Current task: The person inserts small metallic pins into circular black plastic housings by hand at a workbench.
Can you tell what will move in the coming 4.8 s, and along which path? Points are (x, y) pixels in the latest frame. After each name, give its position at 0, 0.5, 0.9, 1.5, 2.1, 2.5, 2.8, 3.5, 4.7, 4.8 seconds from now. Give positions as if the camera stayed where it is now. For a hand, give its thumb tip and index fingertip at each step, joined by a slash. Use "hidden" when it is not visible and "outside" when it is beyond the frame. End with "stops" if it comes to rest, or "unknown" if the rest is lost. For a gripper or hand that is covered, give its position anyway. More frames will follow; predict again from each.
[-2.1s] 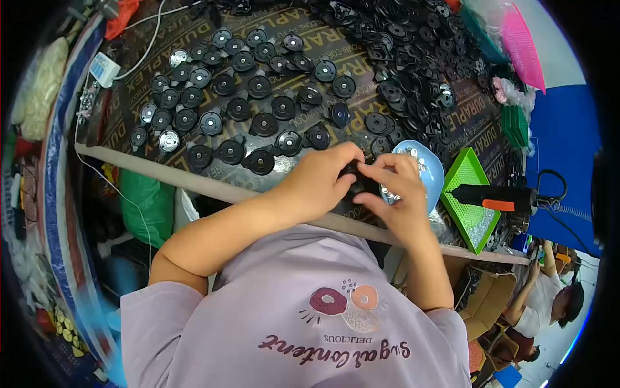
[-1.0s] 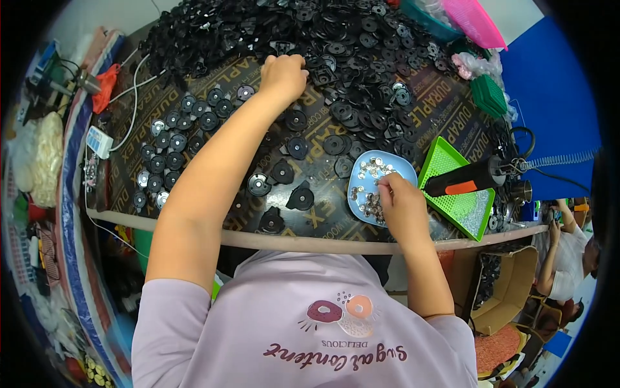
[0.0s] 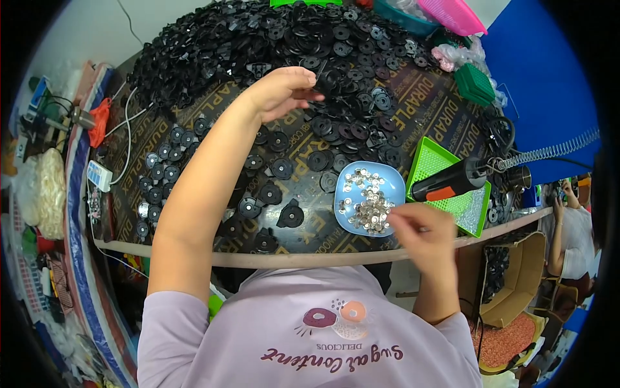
black plastic piece: (318, 87) (405, 103) hidden hidden hidden hidden hidden hidden hidden hidden
black plastic housing base: hidden hidden hidden hidden (310, 157) (331, 206) (309, 188) (317, 196) stops
left hand: (313, 79)/(317, 82) (377, 106)/(377, 100) (274, 78)/(273, 72) (280, 83)/(272, 81) (292, 148)/(301, 146) (316, 204)/(319, 172) (302, 184)/(305, 164) (314, 199)/(323, 181) (323, 205)/(321, 181) (322, 205)/(318, 181)
right hand: (392, 220)/(393, 214) (409, 110)/(410, 94) (493, 137)/(508, 122) (370, 223)/(369, 207) (367, 206)/(372, 199) (335, 211)/(332, 193) (368, 196)/(368, 185) (360, 198)/(356, 193) (333, 198)/(338, 195) (331, 199)/(336, 196)

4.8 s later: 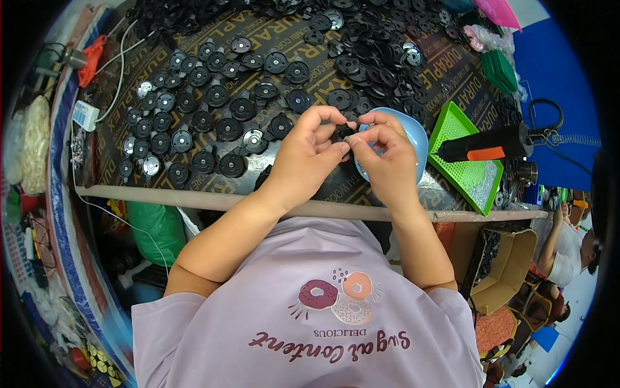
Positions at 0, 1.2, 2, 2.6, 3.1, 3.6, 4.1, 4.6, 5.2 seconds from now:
black plastic housing base: (343, 136) (334, 131) (331, 130) (331, 128) (329, 127) (269, 28) hidden hidden (265, 42)
small metal pin: (348, 140) (337, 131) hidden hidden hidden hidden hidden hidden hidden
black plastic disc: hidden (366, 112) (337, 129) (344, 126) (337, 127) (270, 28) hidden hidden (265, 42)
small metal pin: hidden hidden hidden hidden hidden hidden hidden (372, 153) (344, 95)
left hand: (343, 146)/(342, 119) (325, 130)/(328, 105) (326, 133)/(330, 106) (325, 130)/(332, 104) (331, 133)/(330, 107) (272, 32)/(269, 18) (277, 19)/(282, 11) (277, 8)/outside (336, 89)/(341, 74)
right hand: (352, 142)/(357, 140) (375, 105)/(363, 96) (338, 133)/(348, 109) (349, 147)/(350, 108) (341, 148)/(339, 112) (375, 162)/(380, 130) (385, 154)/(389, 151) (376, 156)/(378, 156) (352, 94)/(346, 96)

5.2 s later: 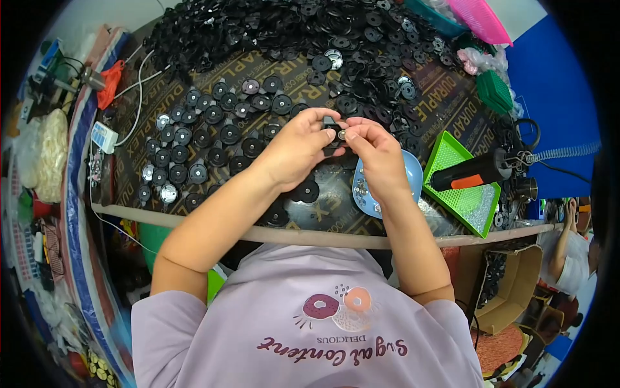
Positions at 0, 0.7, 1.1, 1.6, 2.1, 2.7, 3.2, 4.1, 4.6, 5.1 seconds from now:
black plastic housing base: (333, 134) (326, 148) (301, 144) (294, 148) hidden hidden (287, 156) (300, 162) (305, 158) (293, 150)
small metal pin: (342, 135) (331, 147) (302, 144) (292, 148) hidden hidden (281, 157) hidden hidden hidden
black plastic disc: hidden hidden hidden hidden hidden (338, 146) (335, 154) (306, 158) (310, 158) (294, 148)
left hand: (334, 130)/(339, 115) (331, 145)/(331, 128) (299, 141)/(300, 127) (288, 146)/(290, 131) unknown
right hand: (349, 134)/(344, 135) (338, 141)/(343, 144) (348, 167)/(349, 160) (344, 159)/(339, 145) (359, 157)/(349, 139) (345, 155)/(335, 133) (345, 162)/(337, 151) (309, 177)/(295, 146) (308, 178)/(297, 147) (339, 198)/(335, 183)

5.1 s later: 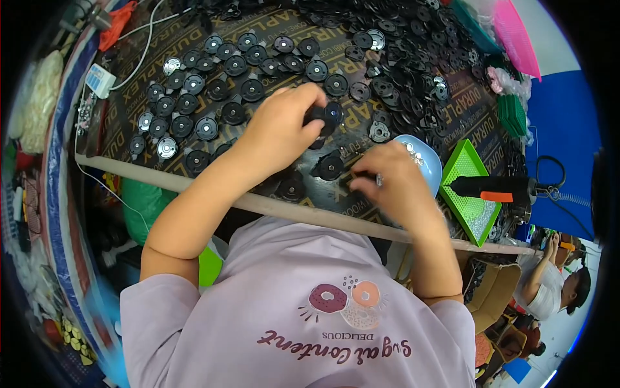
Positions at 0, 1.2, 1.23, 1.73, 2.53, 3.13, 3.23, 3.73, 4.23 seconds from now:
black plastic housing base: (321, 120) (325, 155) (325, 155) (325, 155) (325, 155) hidden hidden hidden hidden
black plastic disc: (324, 119) (327, 156) (327, 156) (327, 156) (327, 156) hidden hidden hidden hidden
black plastic housing base: hidden hidden hidden hidden (388, 97) (385, 133) (380, 132) (380, 143) (365, 146)
small metal pin: hidden hidden hidden hidden hidden (388, 134) (388, 133) (385, 142) (372, 148)
left hand: (314, 127)/(319, 110) (355, 75)/(366, 65) (360, 73)/(371, 64) (376, 57)/(383, 51) (379, 92)/(390, 81) (382, 137)/(393, 113) (378, 136)/(389, 112) (382, 143)/(389, 122) (368, 143)/(373, 123)
right hand: (363, 181)/(363, 165) (404, 106)/(405, 96) (405, 108)/(406, 98) (398, 186)/(405, 168) (399, 168)/(402, 159) (391, 136)/(391, 134) (392, 137)/(395, 133) (388, 161)/(395, 148) (387, 158)/(380, 145)

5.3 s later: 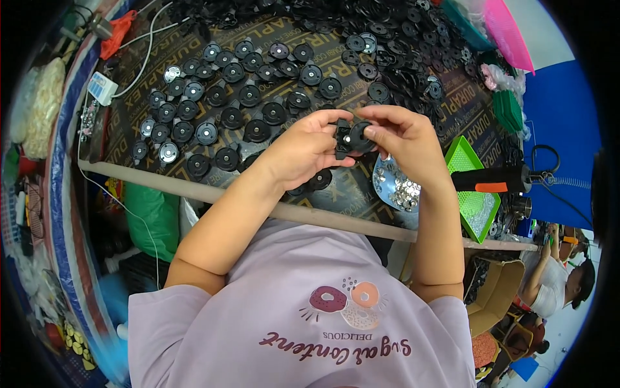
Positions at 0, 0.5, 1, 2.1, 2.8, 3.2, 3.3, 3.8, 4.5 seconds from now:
black plastic housing base: (344, 139) (345, 143) (346, 141) (345, 142) (343, 143) (347, 141) (347, 139) (345, 138) (355, 147)
small metal pin: (346, 140) hidden hidden hidden hidden hidden (350, 142) (348, 142) (360, 150)
black plastic disc: (362, 137) (361, 143) (357, 143) (356, 142) (353, 142) (360, 141) (377, 131) (393, 157) hidden
left hand: (339, 137)/(352, 118) (343, 141)/(355, 120) (347, 142)/(358, 118) (347, 140)/(358, 120) (347, 126)/(360, 122) (339, 116)/(362, 119) (337, 117)/(356, 117) (350, 143)/(354, 121) (358, 144)/(365, 126)
right hand: (372, 127)/(364, 112) (371, 132)/(371, 124) (364, 130)/(366, 124) (355, 160)/(354, 123) (350, 159)/(351, 122) (363, 154)/(363, 118) (379, 145)/(382, 112) (391, 169)/(398, 145) (368, 157)/(372, 150)

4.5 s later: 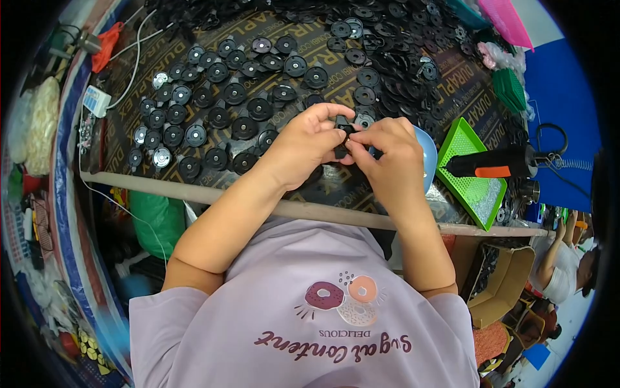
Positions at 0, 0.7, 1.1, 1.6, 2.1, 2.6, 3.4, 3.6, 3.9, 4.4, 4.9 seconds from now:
black plastic housing base: (343, 136) (344, 135) (340, 131) (344, 133) (351, 141) (349, 144) (279, 23) (254, 18) hidden hidden hidden
black plastic disc: hidden hidden (384, 152) (391, 140) (389, 136) (358, 144) (280, 22) (256, 18) hidden hidden hidden
black plastic housing base: hidden hidden hidden hidden hidden hidden hidden hidden hidden (365, 37) (361, 102)
left hand: (345, 133)/(352, 114) (345, 135)/(351, 113) (343, 130)/(348, 109) (335, 123)/(352, 112) (340, 131)/(358, 118) (342, 132)/(362, 122) (284, 34)/(282, 22) (259, 24)/(254, 14) (256, 31)/(253, 24) (364, 47)/(367, 32) (368, 107)/(377, 79)
right hand: (357, 145)/(359, 138) (352, 129)/(357, 132) (387, 124)/(386, 115) (391, 161)/(395, 129) (402, 154)/(386, 114) (368, 163)/(365, 123) (378, 167)/(387, 134) (387, 181)/(393, 154) (391, 173)/(392, 166) (393, 173)/(393, 169) (391, 137)/(389, 124)

